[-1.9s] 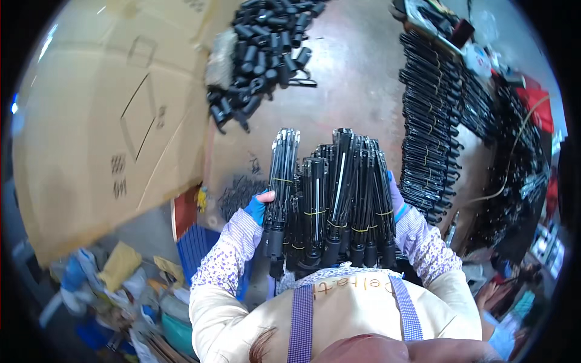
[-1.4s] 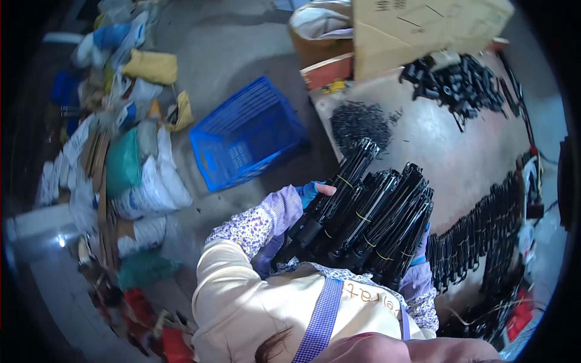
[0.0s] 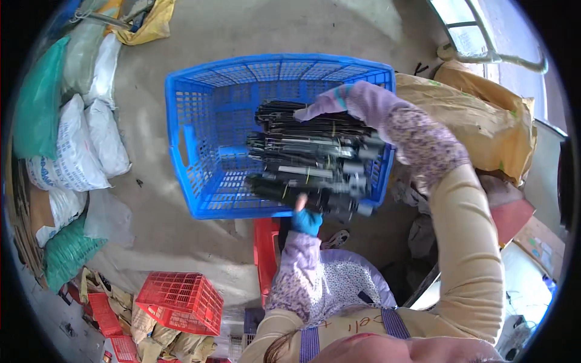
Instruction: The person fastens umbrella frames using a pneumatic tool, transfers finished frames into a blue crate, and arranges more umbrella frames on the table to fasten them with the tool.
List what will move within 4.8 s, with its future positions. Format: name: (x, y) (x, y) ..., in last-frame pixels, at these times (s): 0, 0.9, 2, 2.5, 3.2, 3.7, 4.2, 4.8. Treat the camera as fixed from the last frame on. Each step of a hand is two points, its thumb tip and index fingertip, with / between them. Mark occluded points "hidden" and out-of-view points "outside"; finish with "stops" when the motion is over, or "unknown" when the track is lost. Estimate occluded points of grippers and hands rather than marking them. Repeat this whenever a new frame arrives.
bunch of black umbrella frames: (309, 159) (464, 220) stops
blue plastic crate: (277, 136) (248, 121) (262, 69) stops
bunch of black umbrella frames: (356, 321) (356, 321) (356, 321) (356, 321) (356, 321) (356, 321) (356, 321) (347, 253)
left hand: (289, 213)/(295, 195) (229, 190)/(233, 186) (246, 173)/(246, 170) (293, 244)/(291, 233) (285, 279)/(310, 284) (291, 278)/(314, 288) (277, 282)/(283, 272) (300, 207)/(280, 212)
right hand: (335, 95)/(313, 94) (327, 181)/(320, 184) (269, 219)/(271, 212) (308, 279)/(311, 275) (311, 290)/(312, 297) (311, 300)/(311, 298) (344, 296)/(348, 297) (352, 226)/(366, 243)

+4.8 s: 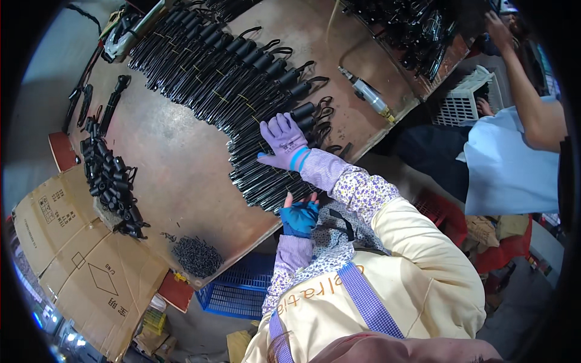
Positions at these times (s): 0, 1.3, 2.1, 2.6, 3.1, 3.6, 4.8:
bunch of black umbrella frames: (281, 168) (298, 198) (330, 125) (289, 173) (238, 227) (251, 234) hidden
long row of black umbrella frames: (222, 82) (222, 82) (222, 82) (222, 82) (222, 82) (222, 82) outside
left hand: (289, 192)/(305, 192) (289, 207)/(296, 200) (316, 142)/(317, 132) (280, 204)/(271, 201) (264, 211)/(258, 203) (297, 190)/(300, 185) (321, 39)/(303, 13)
right hand: (264, 155)/(265, 120) (279, 212)/(274, 188) (312, 141)/(318, 138) (273, 210)/(274, 203) (253, 251)/(234, 264) (312, 117)/(303, 105) (336, 17)/(334, 15)

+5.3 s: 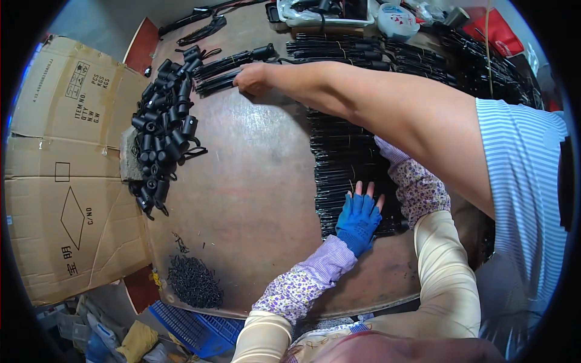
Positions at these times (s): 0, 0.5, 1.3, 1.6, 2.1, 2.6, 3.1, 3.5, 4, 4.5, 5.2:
long row of black umbrella frames: (350, 172) (321, 189) (248, 169) (237, 156) (228, 162) (220, 167) stops
bunch of black umbrella frames: (336, 50) (336, 50) (336, 50) (336, 50) (329, 77) (332, 82) (349, 172) (330, 293) (312, 310) (257, 295) (251, 292)
left hand: (371, 229)/(376, 196) (343, 246)/(354, 225) (277, 236)/(275, 205) (259, 229)/(253, 193) unknown
right hand: (249, 82)/(246, 80) (311, 133)/(324, 109) (222, 123)/(240, 96) (213, 108)/(229, 85) (312, 56)/(326, 45) (306, 64)/(325, 53) (326, 151)/(352, 133) (315, 271)/(346, 253) (298, 297)/(321, 274) (238, 287)/(247, 257) (257, 299)/(254, 279)

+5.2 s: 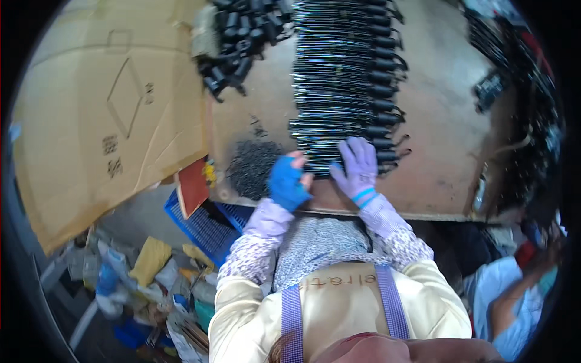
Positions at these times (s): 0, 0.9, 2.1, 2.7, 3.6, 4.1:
left hand: (310, 178)/(308, 161) (272, 154)/(270, 144) (305, 126)/(303, 116) (288, 122)/(286, 115) (266, 141)/(265, 137) (240, 125)/(238, 122)
right hand: (336, 164)/(343, 141) (417, 124)/(422, 121) (339, 196)/(340, 179) stops

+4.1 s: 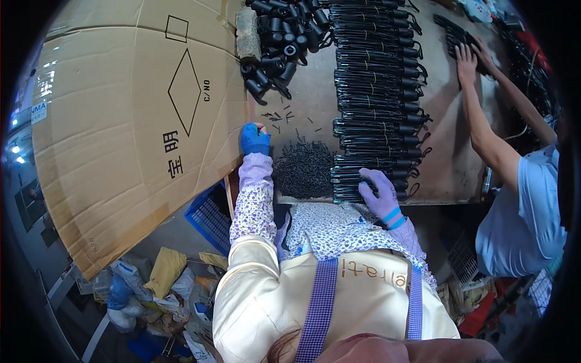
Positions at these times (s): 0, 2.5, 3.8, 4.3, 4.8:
left hand: (264, 129)/(262, 126) (269, 118)/(263, 119) (269, 117)/(262, 115) (274, 118)/(271, 113) (279, 123)/(276, 117)

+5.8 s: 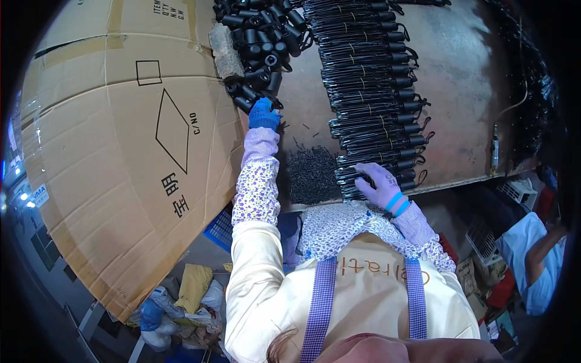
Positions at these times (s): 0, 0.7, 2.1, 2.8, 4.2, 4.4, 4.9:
silver pneumatic screwdriver with hose: (495, 152) (495, 152) (495, 152) (495, 152) (459, 111) (476, 83) outside
left hand: (274, 112)/(269, 105) (277, 121)/(271, 110) (257, 113)/(255, 106) (245, 113)/(243, 108) (288, 85)/(287, 90) (312, 36)/(312, 36) (342, 18)/(339, 15)
right hand: (361, 182)/(360, 167) (359, 182)/(357, 167) (309, 222)/(303, 205) (352, 202)/(352, 187) (436, 93)/(435, 76) (440, 67)/(444, 42) outside

